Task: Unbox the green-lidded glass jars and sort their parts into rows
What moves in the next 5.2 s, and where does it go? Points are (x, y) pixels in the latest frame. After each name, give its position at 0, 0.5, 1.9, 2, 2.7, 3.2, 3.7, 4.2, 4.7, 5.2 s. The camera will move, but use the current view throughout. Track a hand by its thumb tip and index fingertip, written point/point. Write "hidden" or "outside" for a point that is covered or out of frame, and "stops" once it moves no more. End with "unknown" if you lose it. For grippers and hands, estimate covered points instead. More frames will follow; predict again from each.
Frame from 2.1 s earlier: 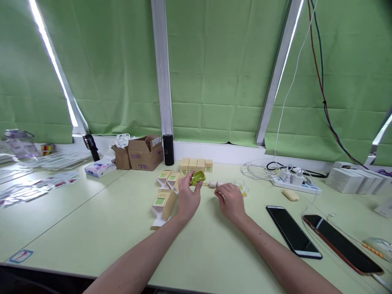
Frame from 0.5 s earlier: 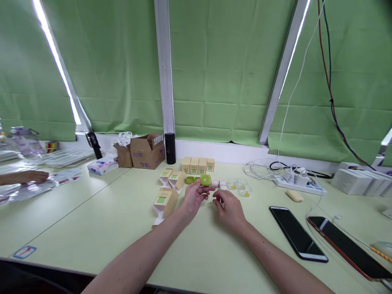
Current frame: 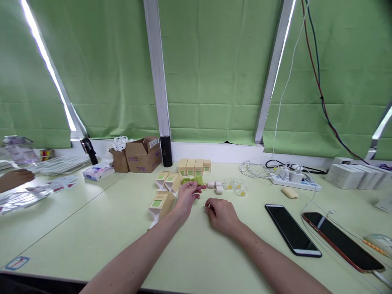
green jar lid: (198, 180) (197, 185) (195, 188) stops
small beige carton with green label: (207, 166) (207, 166) (207, 166) (207, 166) (207, 166) (212, 169) (216, 183) (213, 202) stops
left hand: (200, 180)/(198, 186) (191, 188)/(192, 191) (197, 175)/(198, 174) (200, 172)/(200, 168) (206, 170)/(207, 163) (210, 167)/(211, 163) (211, 181)/(213, 175) (203, 203)/(209, 188) (201, 204)/(208, 195) (204, 202)/(205, 199)
right hand: (210, 210)/(206, 209) (210, 210)/(207, 208) (209, 210)/(206, 209) (210, 210)/(206, 209) (208, 211)/(206, 209) (209, 210)/(205, 207) (230, 181)/(229, 185) (225, 194)/(224, 197) (225, 204)/(223, 200) (225, 196)/(222, 193)

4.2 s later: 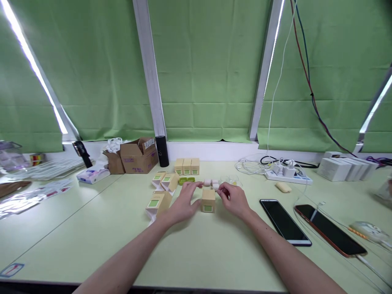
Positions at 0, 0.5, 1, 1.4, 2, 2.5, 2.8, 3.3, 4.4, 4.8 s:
small beige carton with green label: (208, 200) (208, 200) (208, 200) (208, 200) (205, 194) stops
left hand: (199, 202)/(204, 186) (197, 202)/(204, 194) (199, 201)/(200, 198) (206, 207)/(204, 191) (207, 203)/(202, 190) (201, 197)/(203, 192) (200, 198)/(205, 195) (202, 198)/(207, 193) (203, 202)/(203, 190) (204, 204)/(208, 189)
right hand: (219, 192)/(219, 194) (220, 202)/(218, 197) (220, 193)/(217, 191) (221, 190)/(219, 186) (218, 189)/(218, 184) (212, 199)/(211, 184) (211, 201)/(209, 185) (210, 202)/(209, 185) (222, 189)/(220, 178) (227, 194)/(215, 185)

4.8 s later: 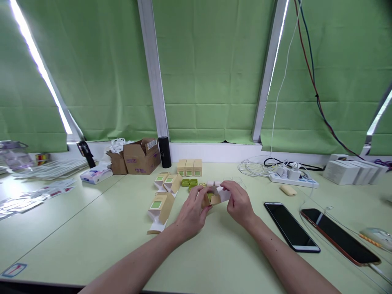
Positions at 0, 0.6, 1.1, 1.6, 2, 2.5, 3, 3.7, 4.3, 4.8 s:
small beige carton with green label: (212, 195) (210, 196) (209, 197) (210, 198) (206, 194) (197, 183) (196, 185) (202, 188) (208, 189) (210, 187)
green jar lid: (209, 197) (210, 198) (211, 198) (213, 199) (214, 193) (223, 190) (215, 203) stops
clear glass jar: hidden hidden hidden hidden (214, 198) (219, 194) (215, 210) stops
left hand: (208, 206)/(212, 191) (207, 206)/(209, 187) (206, 207)/(209, 187) (208, 207)/(212, 189) (205, 203)/(208, 185) (197, 190)/(192, 174) (193, 183)/(190, 177) (198, 188)/(201, 183) (200, 187)/(203, 181) (209, 198)/(207, 182)
right hand: (232, 196)/(220, 186) (223, 198)/(215, 192) (220, 201)/(214, 196) (217, 197)/(216, 200) (219, 188)/(220, 192) (225, 183)/(226, 187) (216, 197)/(216, 200) (214, 193)/(211, 190) (213, 192)/(211, 191) (216, 188)/(214, 188)

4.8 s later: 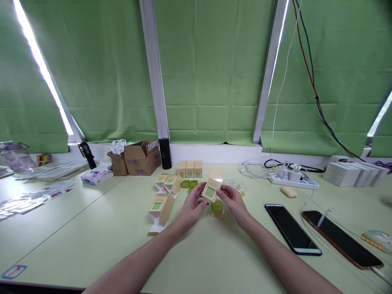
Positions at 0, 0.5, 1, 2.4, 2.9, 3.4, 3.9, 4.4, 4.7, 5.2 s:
small beige carton with green label: (211, 189) (211, 188) (210, 190) (214, 193) (214, 194) (215, 194) (216, 197) (211, 190) (210, 193) (215, 195)
left hand: (210, 200)/(208, 184) (210, 199)/(207, 185) (209, 204)/(207, 186) (214, 207)/(206, 186) (214, 205)/(205, 186) (208, 196)/(207, 192) (207, 194)/(203, 201) (202, 192)/(198, 198) (195, 196)/(204, 198) (198, 195)/(205, 196)

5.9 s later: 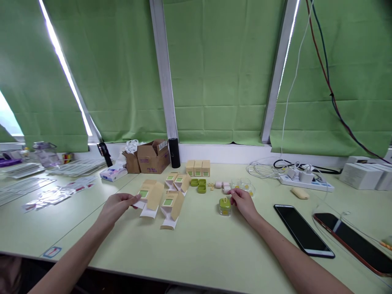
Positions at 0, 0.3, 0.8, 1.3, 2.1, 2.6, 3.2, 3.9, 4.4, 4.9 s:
small beige carton with green label: (151, 198) (154, 206) (158, 207) stops
green jar lid: (225, 204) (225, 204) (225, 204) (225, 204) (226, 202) (221, 190) (224, 188) (224, 188) (221, 189) (220, 191)
clear glass jar: (225, 212) (225, 212) (225, 212) (225, 212) (225, 211) (221, 196) (225, 194) (225, 193) (223, 195) (221, 195)
left hand: (145, 193)/(137, 204) (151, 203)/(141, 213) (158, 203)/(149, 213) (152, 197)/(146, 205) (222, 213)/(225, 198) (220, 196)/(217, 187) (217, 191)/(218, 185) (217, 190)/(218, 186) (217, 188)/(217, 186) (214, 189)/(214, 190)
right hand: (230, 190)/(227, 194) (230, 190)/(227, 194) (229, 190)/(226, 194) (229, 191)/(226, 194) (229, 192)/(227, 194) (227, 189)/(225, 194) (229, 189)/(224, 192) (228, 188)/(224, 189) (222, 196)/(224, 186) (219, 201)/(221, 188)

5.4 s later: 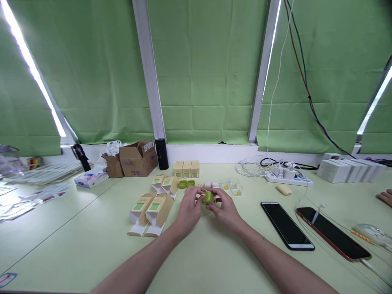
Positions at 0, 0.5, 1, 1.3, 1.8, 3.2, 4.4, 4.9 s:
green jar lid: (208, 198) (206, 197) (200, 188) (197, 188) (199, 190) (202, 192) (213, 192) (212, 193)
clear glass jar: (211, 201) (211, 199) (211, 194) (214, 189) (228, 192) hidden hidden hidden
left hand: (202, 195)/(204, 198) (201, 195)/(205, 195) (195, 185)/(195, 187) (194, 183)/(192, 188) (196, 184)/(194, 189) (199, 192)/(197, 194) (198, 187)/(196, 195) (202, 188)/(199, 189)
right hand: (207, 206)/(206, 192) (208, 207)/(206, 194) (212, 203)/(211, 188) (217, 196)/(215, 193) (231, 190)/(228, 190) (219, 196)/(212, 187) (216, 191)/(213, 192) (213, 194)/(215, 190)

